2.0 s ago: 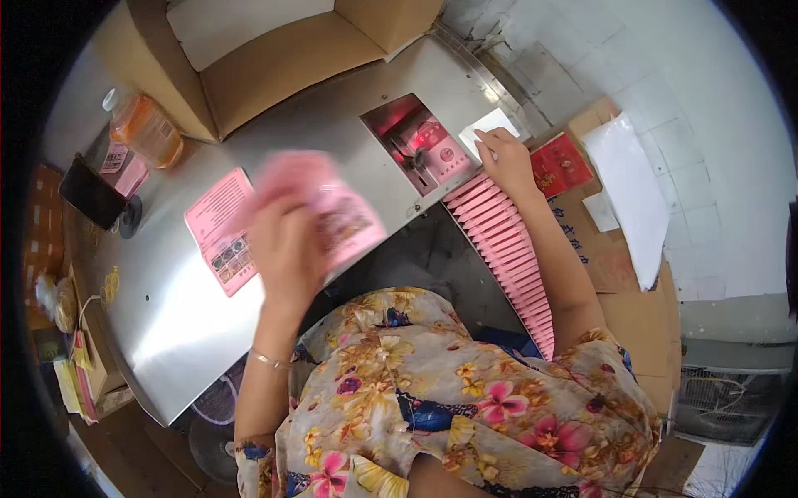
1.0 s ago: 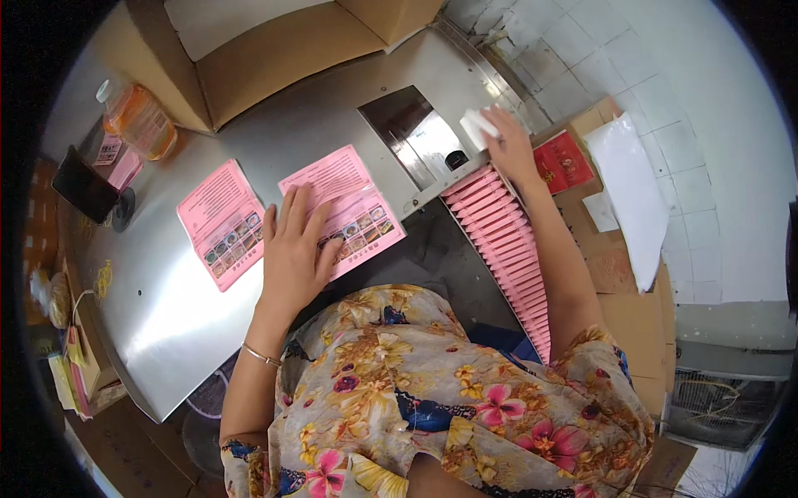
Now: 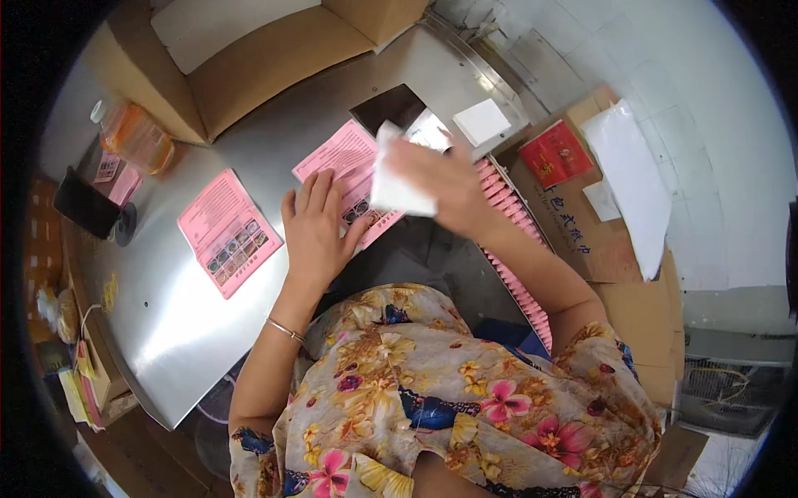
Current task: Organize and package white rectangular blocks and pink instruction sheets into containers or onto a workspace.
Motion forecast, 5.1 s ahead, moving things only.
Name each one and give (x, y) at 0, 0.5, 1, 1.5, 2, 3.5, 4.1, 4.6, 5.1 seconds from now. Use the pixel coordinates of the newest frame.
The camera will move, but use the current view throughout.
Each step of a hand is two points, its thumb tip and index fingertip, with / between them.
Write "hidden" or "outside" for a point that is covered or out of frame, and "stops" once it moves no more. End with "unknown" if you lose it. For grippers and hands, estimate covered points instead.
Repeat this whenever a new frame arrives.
pink printed sleeve: (349, 182) (327, 167) (327, 198) (319, 199) (319, 199) (319, 199) (319, 199) (319, 199) (320, 209)
thin bunch of white tissues: (481, 122) (481, 122) (478, 167) (409, 223) (401, 243) (370, 230) (265, 197) (282, 194) (384, 147)
left hand: (363, 216)/(338, 180) (354, 199)/(336, 150) (345, 208)/(339, 195) (381, 243)/(391, 214) (364, 251)/(391, 240) (351, 233)/(353, 225) (286, 223)/(273, 214) (294, 207)/(288, 193) (314, 228)/(307, 219)
right hand: (422, 181)/(391, 156) (353, 192)/(331, 184) (483, 177)/(466, 140) (399, 230)/(374, 193) (376, 250)/(356, 214) (365, 233)/(340, 197) (284, 61)/(260, 48) (315, 217)/(287, 185) (388, 152)/(379, 140)

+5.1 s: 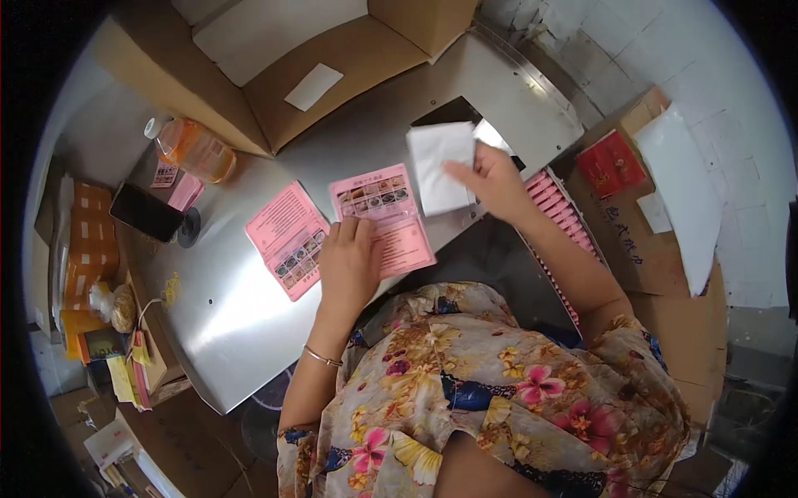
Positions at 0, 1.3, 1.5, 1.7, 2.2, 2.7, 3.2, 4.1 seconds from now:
pink printed sleeve: (382, 220) (451, 145) hidden hidden hidden hidden hidden hidden
large stack of white tissues: (199, 7) (199, 7) (199, 7) (199, 7) outside outside outside outside
left hand: (377, 237)/(369, 229) (331, 253)/(316, 225) (308, 274)/(296, 250) (322, 180)/(304, 146) outside/(189, 6) outside/(175, 8) outside outside
right hand: (445, 167)/(436, 154) (458, 154)/(459, 152) (478, 164)/(463, 156) (431, 120)/(413, 106) outside outside outside outside

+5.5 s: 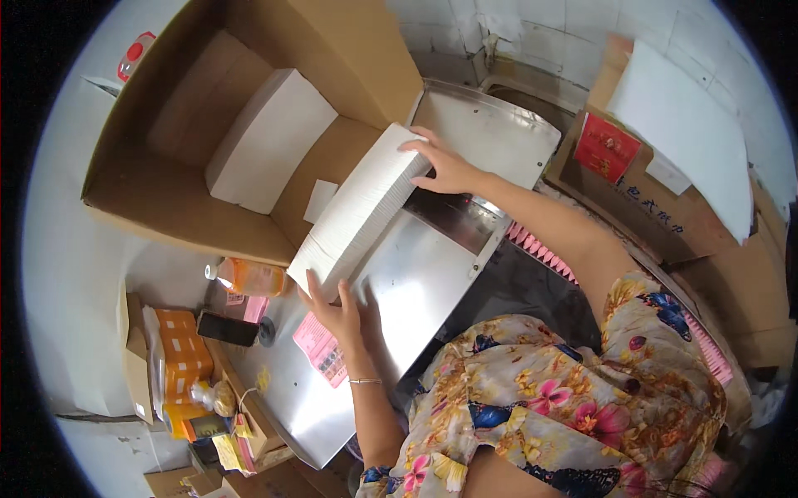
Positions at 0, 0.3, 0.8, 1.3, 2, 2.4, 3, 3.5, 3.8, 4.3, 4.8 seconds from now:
large stack of white tissues: (359, 209) (365, 209) (341, 239) (341, 239) (341, 239) (335, 247) (331, 256) stops
short stack of white tissues: hidden hidden (477, 145) (449, 105) (423, 110) stops
short stack of white tissues: hidden hidden hidden hidden hidden hidden (395, 180) (486, 122) (467, 116) (449, 119) (449, 119)
left hand: (341, 282)/(305, 270) (362, 275)/(327, 264) (465, 154)/(464, 150) (463, 257)/(463, 242) (445, 293)/(446, 276) (451, 294)/(451, 277) (431, 223)/(388, 197) (549, 209)/(559, 207) (507, 279)/(513, 263) (325, 329)/(292, 330) (343, 310)/(293, 304)
right hand: (415, 181)/(402, 149) (425, 169)/(423, 143) (495, 175)/(485, 125) (472, 121)/(447, 96) (425, 127)/(424, 105) (401, 213)/(384, 174) (436, 204)/(445, 153) (506, 155)/(481, 120) (489, 147)/(463, 112) (418, 199)/(403, 173) (401, 189)/(396, 161)

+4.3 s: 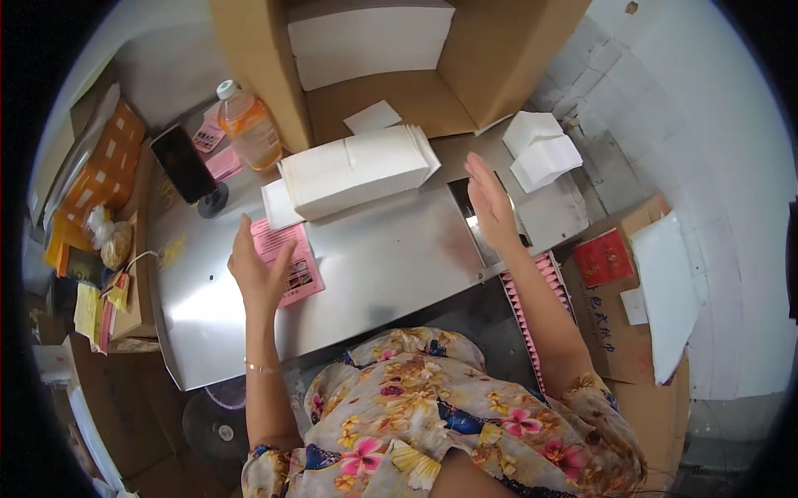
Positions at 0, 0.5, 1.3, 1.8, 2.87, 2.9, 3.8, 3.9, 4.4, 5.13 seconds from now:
large stack of white tissues: (355, 173) (355, 173) (377, 167) (587, 194) (560, 198) (560, 196) (548, 218) (549, 217) (561, 217) (561, 217)
short stack of white tissues: hidden hidden hidden hidden (617, 181) (618, 180) (550, 173) stops
left hand: (284, 238)/(247, 216) (311, 232)/(265, 190) (349, 214)/(322, 176) (551, 211)/(556, 199) (542, 223)/(528, 183) (543, 222)/(528, 182) (460, 254)/(457, 234) (439, 253)/(441, 239) (440, 262)/(443, 255) (323, 257)/(325, 238)
right hand: (470, 187)/(471, 158) (445, 167)/(457, 143) (420, 209)/(436, 154) (597, 219)/(613, 164) (606, 203)/(634, 165) (609, 202)/(639, 166) (544, 243)/(548, 202) (545, 245)/(548, 203) (557, 221)/(560, 212) (542, 242)/(539, 213)

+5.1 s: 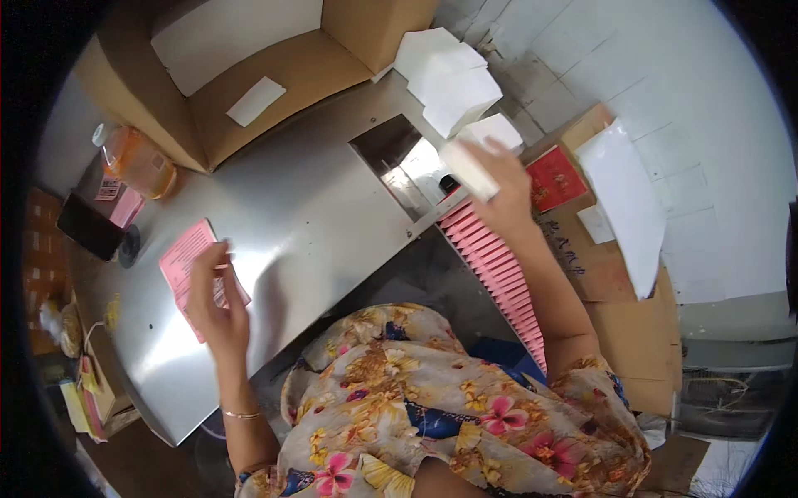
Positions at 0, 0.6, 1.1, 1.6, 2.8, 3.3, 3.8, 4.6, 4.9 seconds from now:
thin bunch of white tissues: (469, 169) (397, 227) (354, 260) hidden hidden hidden hidden hidden hidden
pink printed sleeve: (199, 276) (239, 227) (328, 225) (307, 207) (349, 232) (341, 196) hidden hidden hidden
pink printed sleeve: hidden hidden (211, 288) (211, 288) (211, 288) (211, 288) (232, 274) (345, 236) (358, 229)
thin bunch of white tissues: hidden hidden hidden hidden hidden hidden hidden (453, 157) (436, 180)
left hand: (235, 269)/(230, 248) (242, 260)/(232, 255) (337, 267)/(327, 227) (344, 236)/(327, 186) (342, 261)/(330, 228) (352, 246)/(338, 196) (225, 284)/(220, 281) (324, 264)/(322, 233) (345, 261)/(336, 226)
right hand: (472, 177)/(459, 145) (409, 231)/(391, 206) (372, 259)/(349, 249) (313, 226)/(298, 216) (451, 184)/(431, 166) (345, 210)/(338, 211) (443, 174)/(431, 157) (465, 165)/(457, 148) (446, 183)/(426, 169)

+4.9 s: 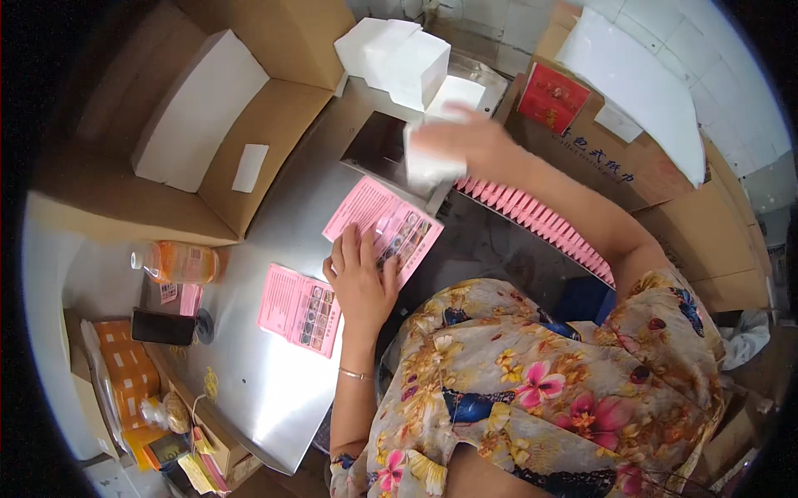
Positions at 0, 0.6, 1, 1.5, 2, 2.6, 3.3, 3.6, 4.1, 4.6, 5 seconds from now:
pink printed sleeve: (383, 229) (361, 212) (346, 216) (367, 197) (362, 203) (377, 211) (389, 177) hidden hidden hidden hidden
thin bunch of white tissues: hidden hidden hidden hidden (446, 125) (405, 253) hidden hidden hidden hidden hidden
pink printed sleeve: (301, 309) (301, 309) (301, 309) (301, 309) (301, 309) (301, 309) (301, 309) (301, 309) (262, 310) (269, 321) (261, 328)
thin bunch of white tissues: hidden hidden hidden hidden hidden hidden hidden hidden (451, 124) (461, 103) (462, 96)
left hand: (389, 261)/(367, 234) (388, 233)/(345, 197) (381, 226)/(325, 198) (391, 219)/(385, 196) (395, 222)/(375, 185) (389, 255)/(373, 219) (347, 286)/(315, 261) (305, 311)/(296, 285) (274, 310)/(271, 310) (284, 332)/(278, 324) (285, 309)/(282, 309)
right hand: (444, 153)/(417, 150) (377, 229)/(366, 224) (368, 225)/(359, 220) (461, 121)/(452, 103) (457, 125)/(444, 113) (417, 254)/(393, 257) (405, 175)/(397, 174) (447, 144)/(426, 136) (460, 121)/(451, 113) (474, 110)/(453, 91) (480, 96)/(453, 81)

